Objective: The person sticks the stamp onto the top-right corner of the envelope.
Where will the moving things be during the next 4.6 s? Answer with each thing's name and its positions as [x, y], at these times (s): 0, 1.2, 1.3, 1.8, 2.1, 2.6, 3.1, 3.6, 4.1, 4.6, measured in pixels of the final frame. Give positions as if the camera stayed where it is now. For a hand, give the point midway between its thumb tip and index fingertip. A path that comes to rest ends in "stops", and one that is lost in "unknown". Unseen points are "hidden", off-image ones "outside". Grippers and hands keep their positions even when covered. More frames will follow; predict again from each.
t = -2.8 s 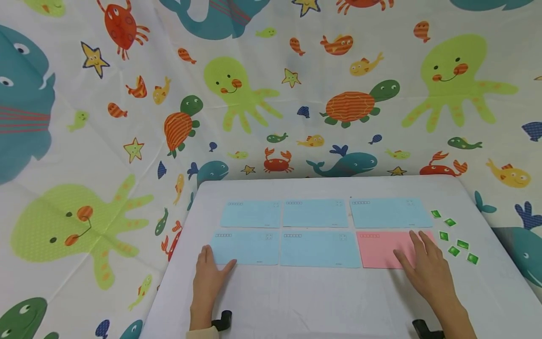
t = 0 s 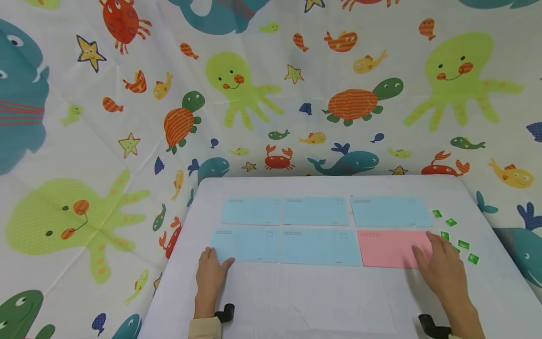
right hand: [422, 242] [439, 240] [440, 240] [446, 241] [448, 240] [453, 242] [457, 242] [463, 242] [469, 242] [482, 241]

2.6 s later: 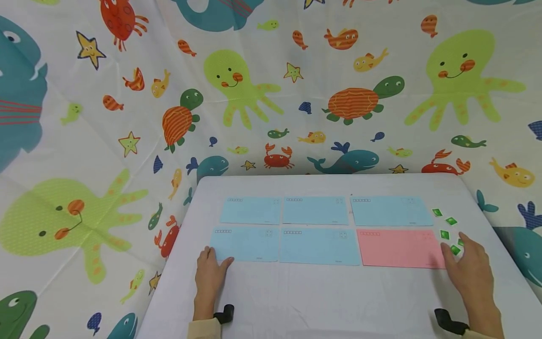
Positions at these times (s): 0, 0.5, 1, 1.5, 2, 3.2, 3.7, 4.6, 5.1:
right hand: [454, 242] [458, 242] [463, 242] [469, 241] [482, 241] [489, 249] [485, 254] [471, 254] [471, 255]

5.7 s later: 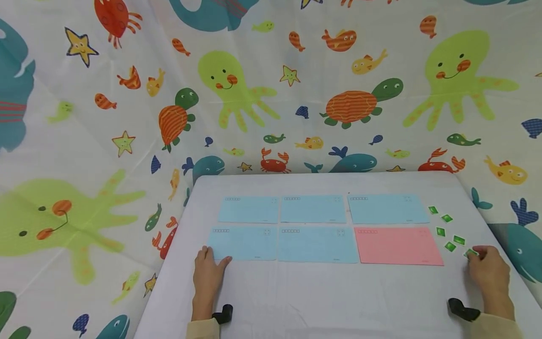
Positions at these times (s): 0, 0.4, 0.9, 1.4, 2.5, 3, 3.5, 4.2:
green postage stamp: [471, 253] [471, 253] [470, 252] [469, 260] [464, 248] [461, 247] [455, 246] [452, 246]
right hand: [475, 255] [477, 257] [478, 256] [479, 264] [472, 250] [470, 248] [464, 247] [461, 247]

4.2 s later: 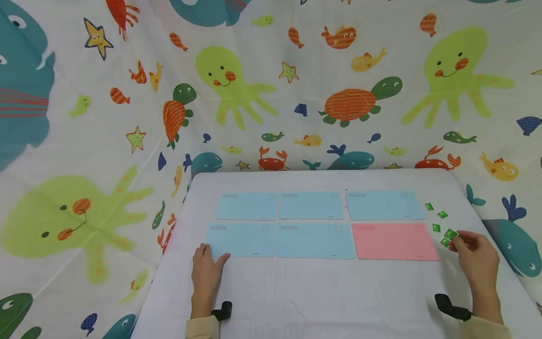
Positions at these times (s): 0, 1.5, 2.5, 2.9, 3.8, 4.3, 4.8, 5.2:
green postage stamp: [451, 234] [441, 233] [433, 217] [428, 216] [419, 211] [417, 211] [412, 210] [408, 209]
right hand: [459, 235] [444, 235] [435, 220] [431, 218] [422, 214] [419, 213] [415, 211] [411, 208]

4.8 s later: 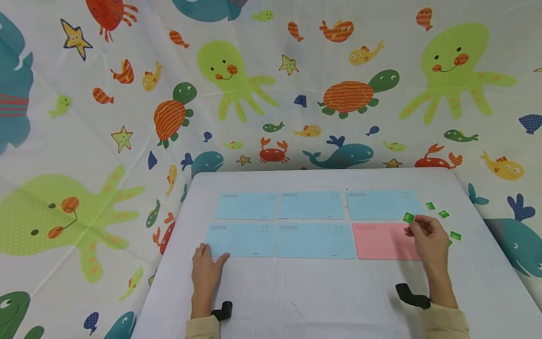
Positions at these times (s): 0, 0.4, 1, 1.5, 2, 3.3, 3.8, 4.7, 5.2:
green postage stamp: [409, 218] [405, 217] [400, 216] [394, 215] [388, 216] [375, 216] [371, 217] [362, 219] [357, 220]
right hand: [411, 219] [408, 216] [402, 216] [396, 215] [391, 216] [376, 215] [372, 217] [362, 219] [357, 221]

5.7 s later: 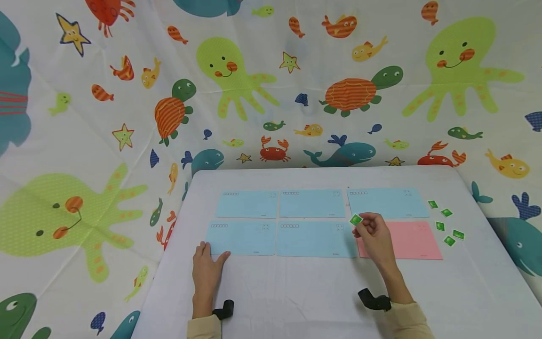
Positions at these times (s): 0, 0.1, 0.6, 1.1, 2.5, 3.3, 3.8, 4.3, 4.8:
green postage stamp: [356, 220] [356, 220] [350, 222] [345, 221] [330, 224] [319, 224] [314, 224] [309, 225] [303, 226]
right hand: [356, 221] [355, 221] [349, 222] [344, 223] [329, 224] [318, 224] [313, 224] [308, 224] [301, 225]

